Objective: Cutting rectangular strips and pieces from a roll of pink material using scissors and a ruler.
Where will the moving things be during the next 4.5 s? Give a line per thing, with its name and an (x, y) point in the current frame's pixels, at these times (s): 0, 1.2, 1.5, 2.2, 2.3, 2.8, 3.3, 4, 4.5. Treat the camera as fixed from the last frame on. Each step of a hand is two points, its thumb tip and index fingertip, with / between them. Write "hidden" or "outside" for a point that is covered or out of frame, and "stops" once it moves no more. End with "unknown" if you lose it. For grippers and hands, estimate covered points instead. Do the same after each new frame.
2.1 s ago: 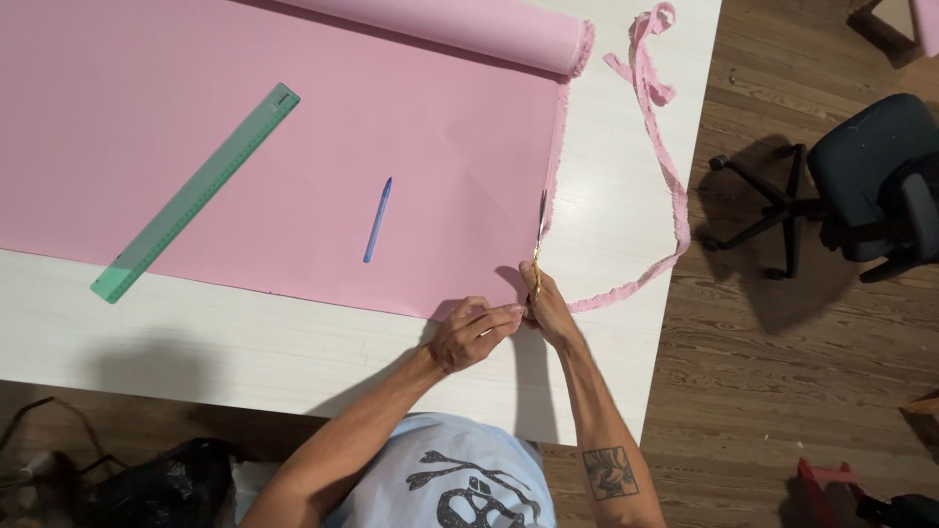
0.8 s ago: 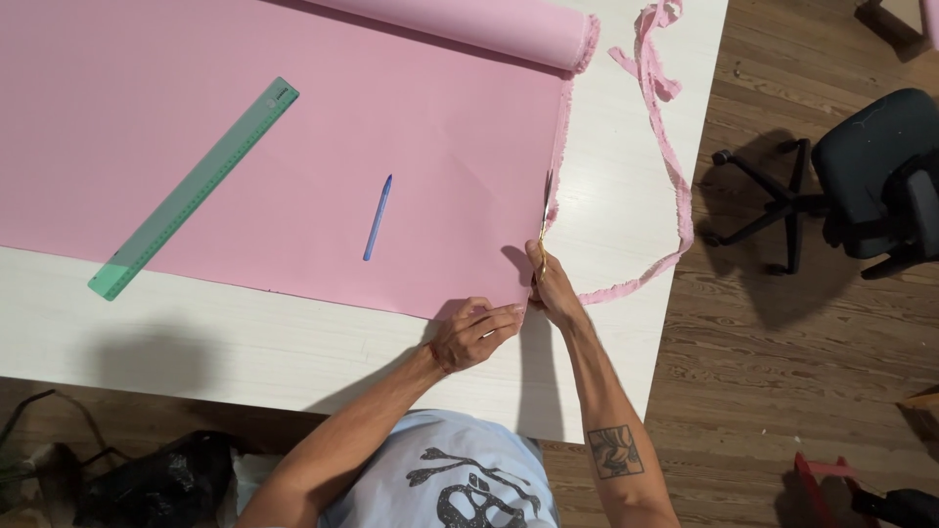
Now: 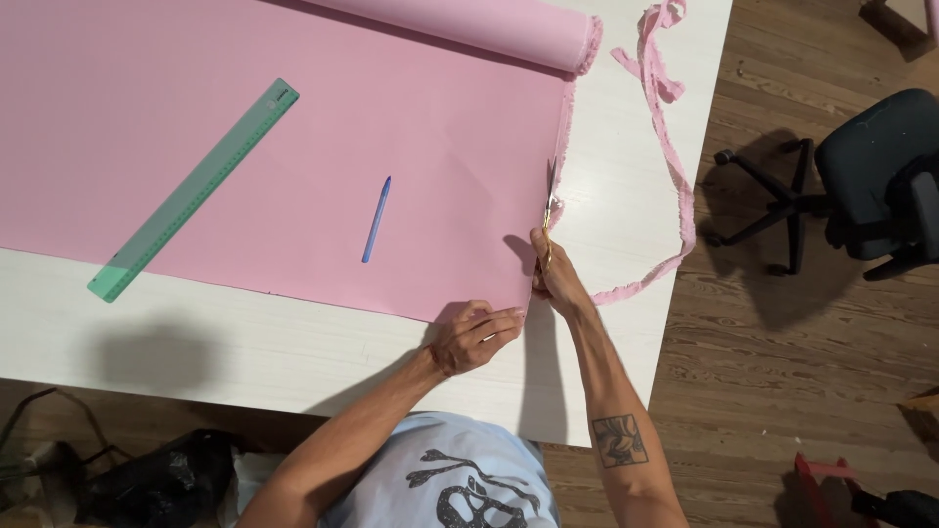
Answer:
gold-handled scissors: (547, 217) (551, 213) (551, 202) (556, 195) (557, 196) (560, 184) (559, 183) (562, 169) (562, 167)
left hand: (510, 329)/(518, 328) (510, 340)/(520, 336) (513, 342)/(522, 339) (514, 345)/(522, 341) (514, 345)/(522, 341) (514, 348)/(523, 344) stops
right hand: (540, 228)/(517, 244) (538, 221)/(517, 242) (546, 209)/(532, 245) (545, 204)/(519, 226) (544, 204)/(520, 226) (555, 187)/(541, 230) (550, 187)/(526, 208) (559, 170)/(526, 197) (551, 171)/(536, 188)

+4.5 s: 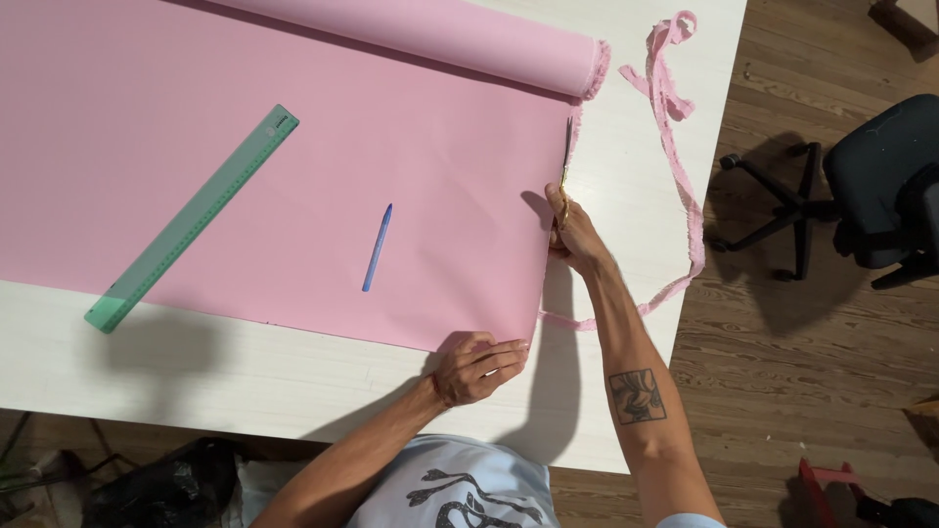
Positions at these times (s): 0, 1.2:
right hand: (553, 184)/(539, 197) (569, 189)/(530, 220)

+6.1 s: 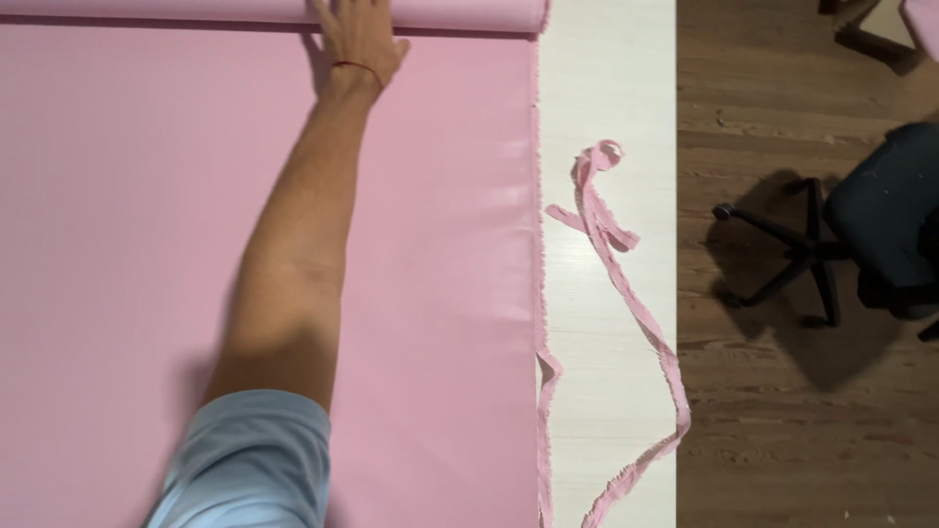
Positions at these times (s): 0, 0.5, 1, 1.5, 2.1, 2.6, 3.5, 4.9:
gold-handled scissors: hidden hidden (476, 503) (509, 381) (502, 388) (502, 408) (571, 486) (516, 323)
roll of pink material: (249, 198) (156, 236) (22, 329) (121, 244) (118, 252) (50, 318) (199, 322) (209, 297)
left hand: (409, 44)/outside (434, 152)/(410, 73) (352, 365)/(313, 311) (293, 453)/(225, 407) (298, 455)/(233, 410) (295, 463)/(232, 417) (502, 421)/(479, 379) (484, 380)/(481, 371)

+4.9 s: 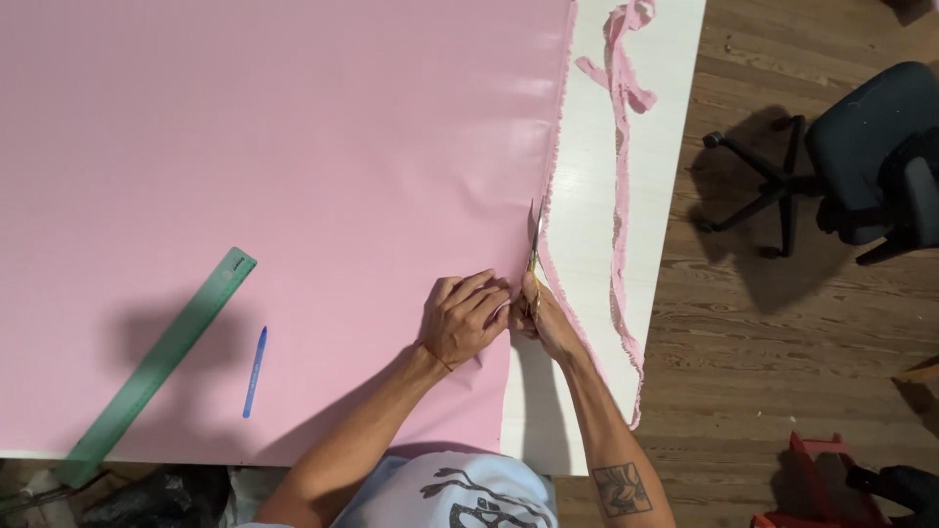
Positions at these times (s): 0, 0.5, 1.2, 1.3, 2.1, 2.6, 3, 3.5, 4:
gold-handled scissors: (533, 261) (534, 257) (539, 249) (540, 246) (539, 237) (540, 232) (541, 222) (544, 214) (544, 207)
right hand: (534, 274)/(527, 312) (529, 271)/(518, 297) (541, 260)/(530, 299) (541, 258)/(532, 297) (537, 251)/(522, 277) (534, 248)/(520, 270) (543, 234)/(529, 266) (540, 228)/(528, 256) (542, 221)/(518, 234)

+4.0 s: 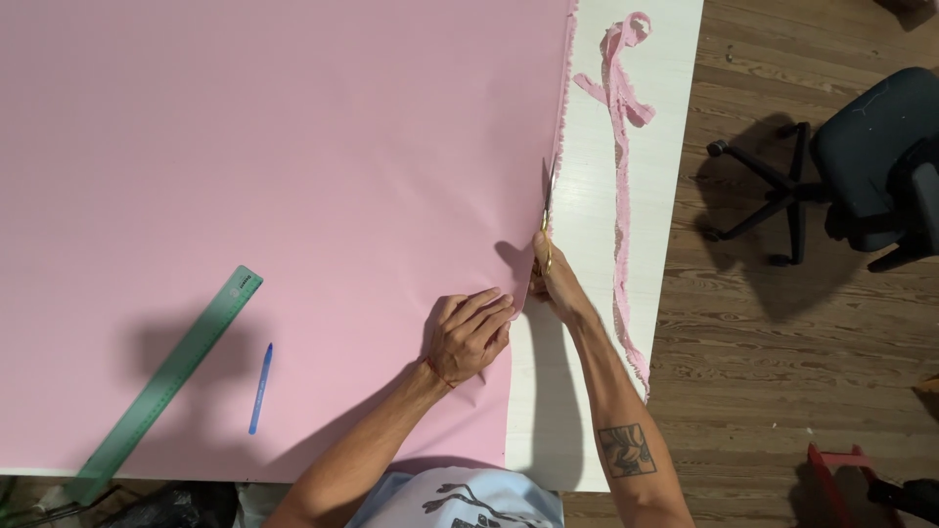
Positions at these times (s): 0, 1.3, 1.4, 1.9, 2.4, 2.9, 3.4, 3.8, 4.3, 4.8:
gold-handled scissors: (546, 219) (554, 194) (552, 193) (555, 183) (555, 179) (556, 167) (558, 165) (556, 155) stops
right hand: (543, 232)/(520, 245) (551, 210)/(528, 237) (553, 205)/(533, 240) (552, 195)/(539, 229) (552, 191)/(524, 219) (556, 178)/(537, 214) (552, 177)/(528, 204) (555, 162)/(543, 210) (559, 158)/(530, 204) (556, 161)/(535, 203)

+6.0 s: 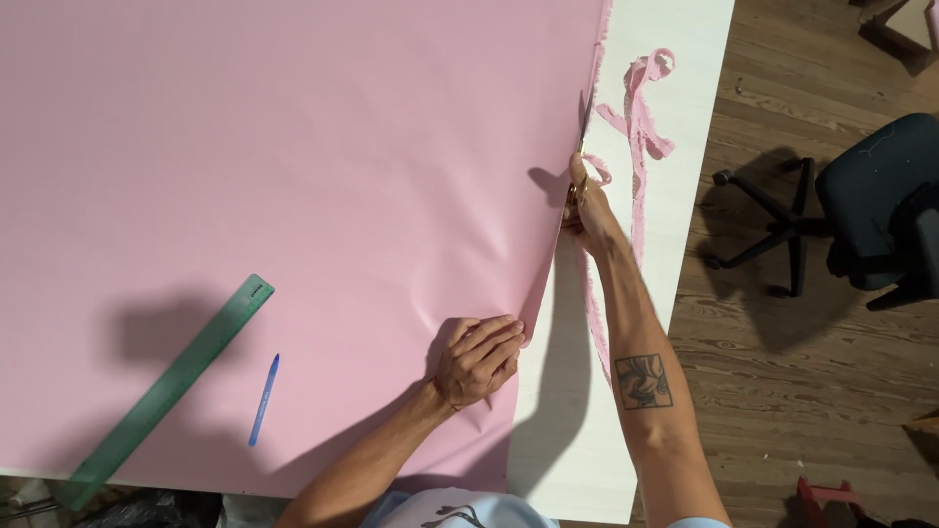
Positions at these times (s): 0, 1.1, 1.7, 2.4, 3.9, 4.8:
gold-handled scissors: (581, 148) (591, 124) (589, 120) (597, 104) (597, 91) (619, 86)
left hand: (517, 343)/(523, 335) (517, 349)/(525, 336) (516, 349)/(525, 336) (519, 351)/(526, 340) (517, 368)/(526, 355) (516, 372)/(524, 362)
right hand: (581, 157)/(561, 198) (590, 128)/(559, 168) (582, 130)/(555, 152) (593, 105)/(555, 136) (588, 95)/(559, 126) (612, 85)/(577, 118)

